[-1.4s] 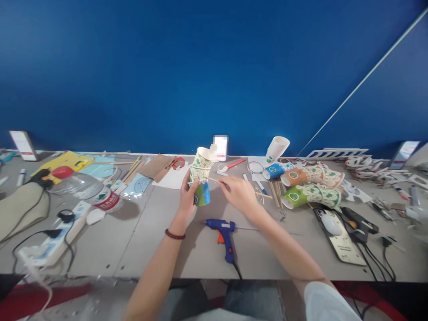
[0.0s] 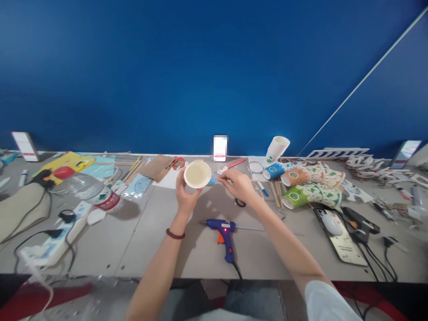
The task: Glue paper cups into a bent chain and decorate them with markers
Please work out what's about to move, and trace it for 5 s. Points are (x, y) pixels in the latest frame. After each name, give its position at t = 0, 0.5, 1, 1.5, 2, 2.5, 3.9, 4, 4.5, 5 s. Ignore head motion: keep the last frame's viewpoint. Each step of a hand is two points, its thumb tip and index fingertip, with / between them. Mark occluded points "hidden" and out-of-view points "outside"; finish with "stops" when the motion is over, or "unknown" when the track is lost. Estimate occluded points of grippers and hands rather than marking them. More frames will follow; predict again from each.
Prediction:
left hand: (204, 185)/(185, 168) (203, 186)/(186, 171) (202, 184)/(181, 171) (202, 183)/(184, 170) (201, 184)/(185, 171) (201, 182)/(184, 171) (205, 184)/(189, 170) (205, 184)/(188, 169) (196, 178)/(197, 169) (193, 178)/(192, 173)

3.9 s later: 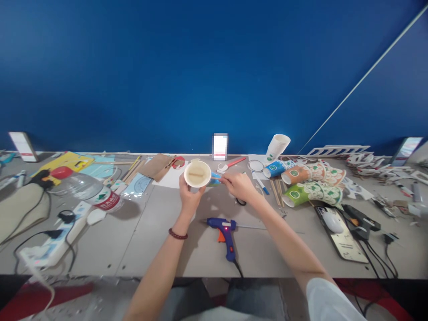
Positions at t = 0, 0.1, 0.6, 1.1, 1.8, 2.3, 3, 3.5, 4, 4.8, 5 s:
chain of leaf-patterned paper cups with a blue-green end cup: (199, 174) (200, 172) (204, 170) (201, 169) (190, 168) (191, 169) (235, 159) hidden hidden (305, 159) (305, 159)
thin wooden stick: (219, 179) (219, 180) (221, 174) (219, 176) (216, 177) (216, 177) (254, 179) hidden hidden (307, 172) (307, 172)
left hand: (206, 183)/(189, 169) (206, 183)/(188, 167) (196, 177)/(197, 168) (193, 177)/(192, 172) (181, 174)/(187, 169) (181, 174)/(187, 169) (189, 175)/(192, 169) (187, 176)/(190, 170) (183, 177)/(189, 171) (202, 179)/(204, 178) (199, 178)/(201, 178)
right hand: (223, 179)/(223, 185) (224, 179)/(222, 185) (224, 174)/(223, 182) (224, 182)/(219, 177) (227, 185)/(223, 184) (228, 186)/(224, 185) (263, 191)/(259, 189) unknown

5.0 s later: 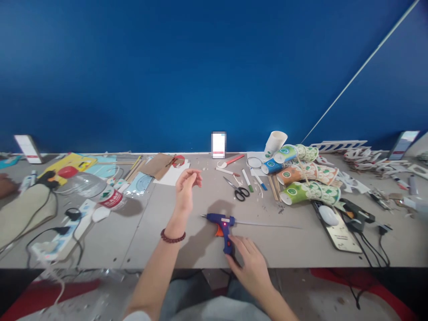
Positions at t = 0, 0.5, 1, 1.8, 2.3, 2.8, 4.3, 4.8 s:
blue hot glue gun: (224, 226) (221, 225) (196, 224) (188, 225) stops
white paper cup with green logo: (277, 141) (277, 141) (277, 141) (277, 141) (273, 142) (274, 139) (216, 166) (215, 165)
left hand: (197, 175)/(200, 175) (210, 247)/(215, 249) (188, 256)/(191, 248) (164, 250)/(157, 240) (164, 249)/(155, 240) (165, 249)/(155, 240) (218, 176)/(216, 156) (218, 175)/(216, 156)
right hand: (231, 252)/(228, 238) (228, 252)/(224, 236) (200, 252)/(197, 234) (265, 150)/(263, 150) (276, 140)/(275, 140) (278, 135)/(279, 136) (273, 135)/(274, 135) (279, 142)/(277, 142)

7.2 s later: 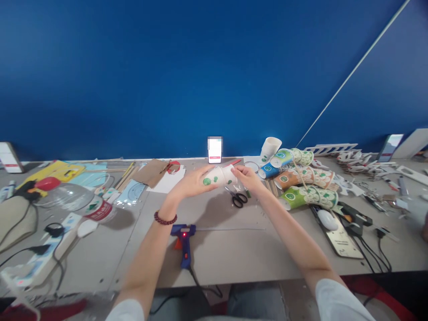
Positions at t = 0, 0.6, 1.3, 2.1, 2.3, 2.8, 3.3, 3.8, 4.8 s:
white paper cup with green logo: (212, 178) (209, 172) (210, 174) (202, 192) stops
white paper cup with green logo: (228, 174) (227, 168) (227, 166) (217, 179) stops
left hand: (217, 184)/(217, 167) (215, 178)/(215, 161) (216, 180)/(216, 161) (218, 176)/(219, 168) (218, 175)/(219, 169) (217, 174)/(219, 170) (217, 173)/(219, 170) (205, 162)/(217, 168) (218, 178)/(217, 169)
right hand: (230, 169)/(228, 174) (225, 181)/(224, 162) (226, 179)/(225, 176) (220, 191)/(220, 193) (219, 192)/(219, 193) (218, 192)/(218, 190) (218, 192)/(218, 191) (218, 190)/(218, 189) (219, 186)/(220, 189)

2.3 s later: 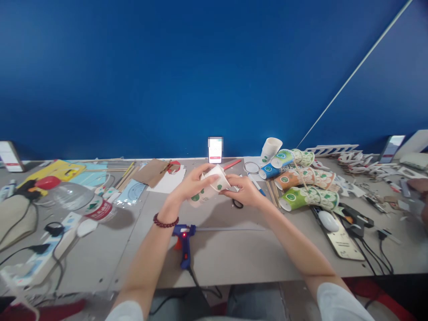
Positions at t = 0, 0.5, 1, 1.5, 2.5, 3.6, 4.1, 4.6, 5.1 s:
left hand: (218, 175)/(220, 170) (218, 174)/(220, 170) (217, 173)/(219, 170) (205, 162)/(217, 168) (218, 178)/(217, 169) (217, 178)/(220, 171) (218, 178)/(220, 170) (207, 162)/(219, 169) (212, 168)/(218, 170)

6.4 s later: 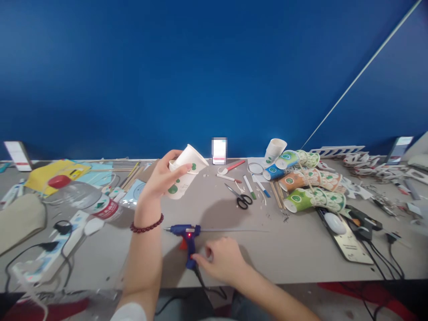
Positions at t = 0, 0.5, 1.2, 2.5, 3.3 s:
blue hot glue gun: (189, 236) (189, 236) (202, 233) (239, 222) (243, 203)
white paper cup with green logo: (179, 184) (165, 186) (143, 195) (184, 181) (193, 185)
white paper cup with green logo: (191, 160) (176, 158) (149, 159) (197, 165) (207, 172)
left hand: (192, 166)/(186, 159) (176, 167)/(170, 156) (146, 171)/(137, 157) (196, 167)/(193, 163) (205, 173)/(205, 169)
right hand: (198, 254)/(209, 258) (187, 243)/(199, 251) (203, 245)/(208, 253) (232, 230)/(232, 237) (236, 210)/(234, 207)

